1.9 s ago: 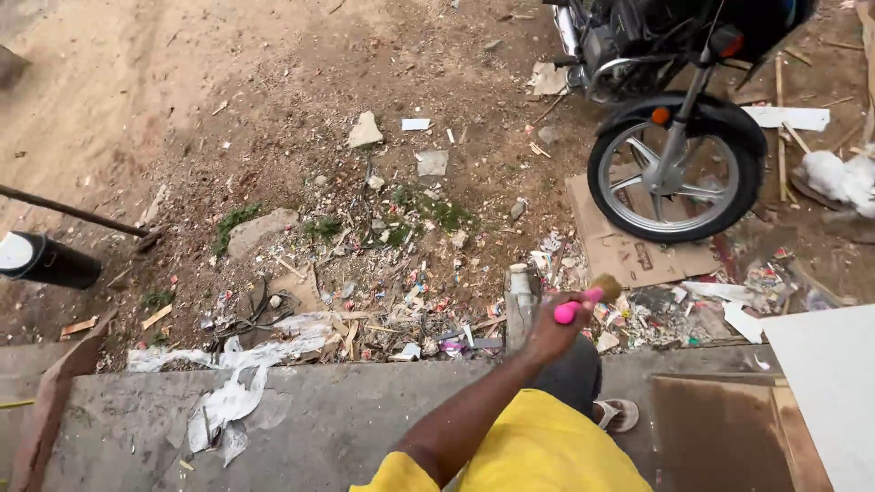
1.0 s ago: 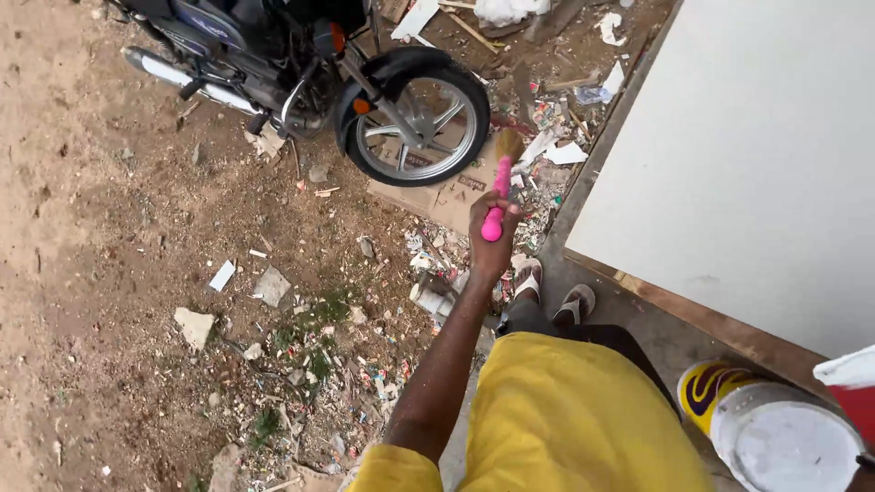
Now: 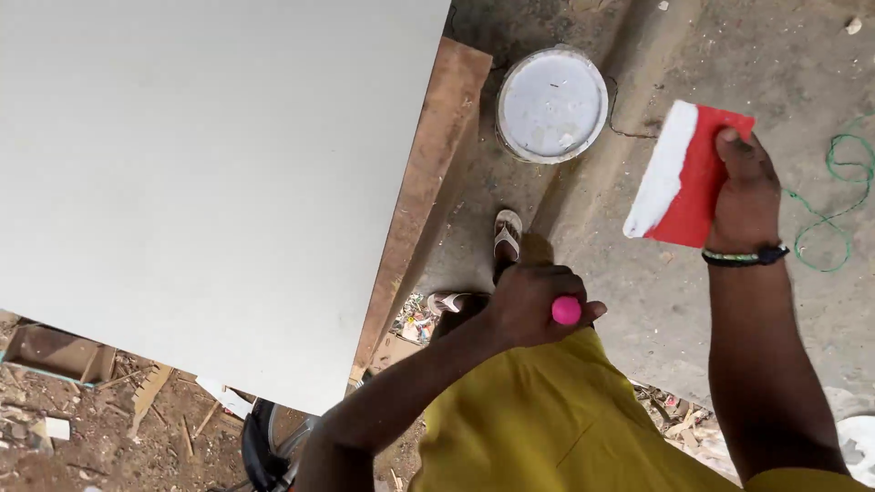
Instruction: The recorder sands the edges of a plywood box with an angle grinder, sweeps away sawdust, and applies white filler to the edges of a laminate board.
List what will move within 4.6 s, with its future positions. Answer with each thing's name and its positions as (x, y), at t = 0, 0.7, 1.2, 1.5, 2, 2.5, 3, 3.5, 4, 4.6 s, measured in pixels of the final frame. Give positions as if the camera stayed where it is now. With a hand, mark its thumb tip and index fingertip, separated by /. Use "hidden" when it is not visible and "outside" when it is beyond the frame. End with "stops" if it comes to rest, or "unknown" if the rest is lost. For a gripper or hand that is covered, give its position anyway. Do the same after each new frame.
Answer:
pink-handled grass broom: (552, 290) (653, 293) stops
red spreader card with white filler: (686, 175) (483, 174) (478, 190) (421, 179) (333, 199) (298, 226) (180, 376) (144, 353) (100, 306) outside
left hand: (598, 312)/(573, 306) (348, 259)/(310, 247) (278, 225)/(232, 210) (428, 321)/(440, 287) (230, 364)/(194, 360) (270, 472)/(282, 463) (123, 415)/(136, 397) (86, 351)/(102, 342) (4, 319)/(20, 319) outside
right hand: (725, 137)/(704, 125) (493, 157)/(479, 135) (485, 181)/(474, 150) (417, 159)/(409, 141) (326, 197)/(316, 184) (301, 227)/(293, 214) (177, 368)/(170, 356) (138, 343)/(134, 333) (92, 296)/(92, 288) outside

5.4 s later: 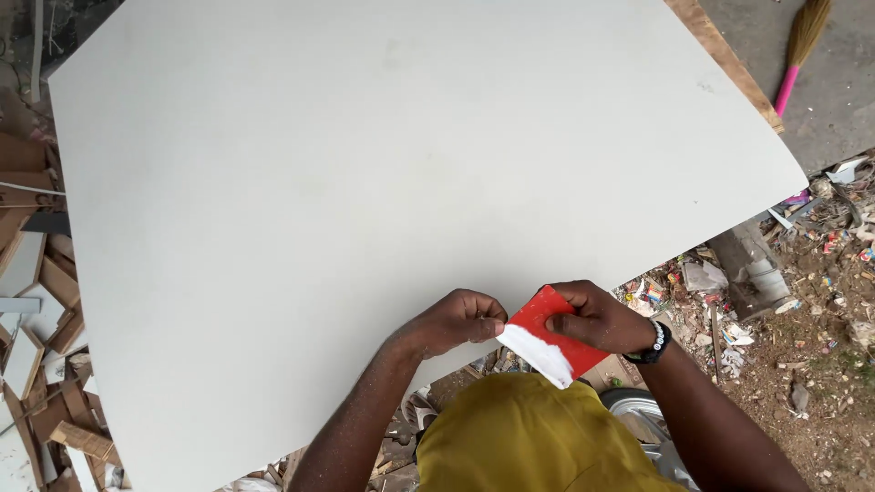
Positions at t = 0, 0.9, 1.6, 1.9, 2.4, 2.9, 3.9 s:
red spreader card with white filler: (552, 338) (609, 308) (477, 344) (488, 387) (612, 423) outside outside
left hand: (500, 330)/(500, 334) (476, 315)/(480, 321) (418, 365)/(432, 358) (419, 393)/(431, 390) (508, 429)/(520, 430) (483, 383)/(480, 381) (518, 360)/(525, 360)
right hand: (546, 326)/(529, 319) (625, 298)/(618, 282) (500, 347)/(501, 325) (474, 409)/(471, 393) (589, 443)/(582, 442) outside outside

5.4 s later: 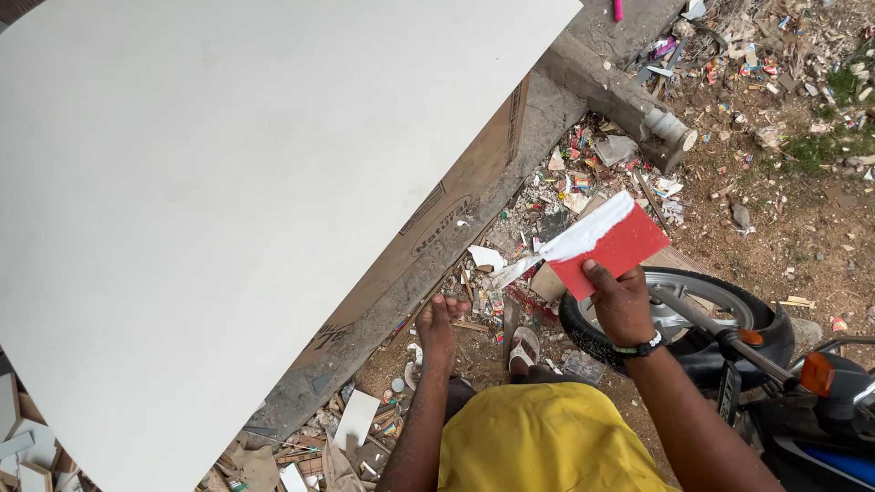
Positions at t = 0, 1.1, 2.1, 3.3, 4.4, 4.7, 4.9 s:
red spreader card with white filler: (604, 243) (592, 240) (542, 266) (518, 302) (478, 370) (543, 349) (555, 338)
left hand: (437, 296)/(453, 302) (518, 273)/(519, 267) (496, 282)/(500, 286) (479, 309)/(487, 312) (432, 392)/(438, 380) (499, 355)/(500, 349) (516, 342)/(515, 341)
right hand: (593, 265)/(590, 261) (582, 265)/(579, 251) (528, 295)/(525, 292) (511, 327)/(515, 330) (462, 402)/(461, 394) (531, 374)/(530, 367) (548, 360)/(549, 359)

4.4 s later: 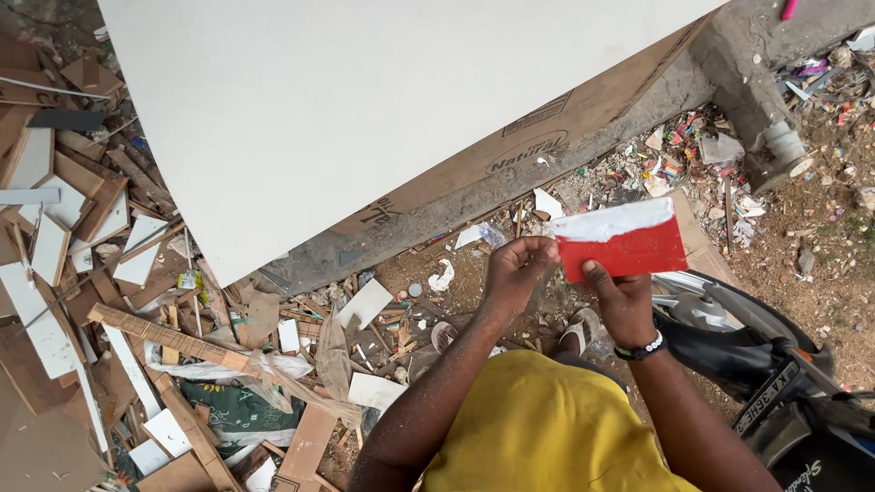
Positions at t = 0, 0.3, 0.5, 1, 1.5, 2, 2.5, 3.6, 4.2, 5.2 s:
red spreader card with white filler: (619, 239) (678, 250) (676, 253) (677, 223) (658, 220) (641, 243) (634, 234) (661, 221) (654, 221) (644, 244)
left hand: (552, 251)/(554, 247) (618, 248)/(615, 246) (626, 249)/(622, 250) (606, 227)/(613, 237) (596, 232)/(592, 229) (591, 236)/(590, 239) (577, 236)/(583, 239) (577, 258)/(579, 252) (619, 251)/(610, 240) (606, 249)/(601, 237)
right hand: (590, 264)/(586, 259) (657, 268)/(650, 265) (663, 270)/(657, 272) (650, 242)/(642, 245) (632, 244)/(626, 242) (624, 260)/(617, 257) (617, 250)/(617, 264) (641, 245)/(636, 238) (636, 248)/(630, 244) (629, 267)/(622, 262)

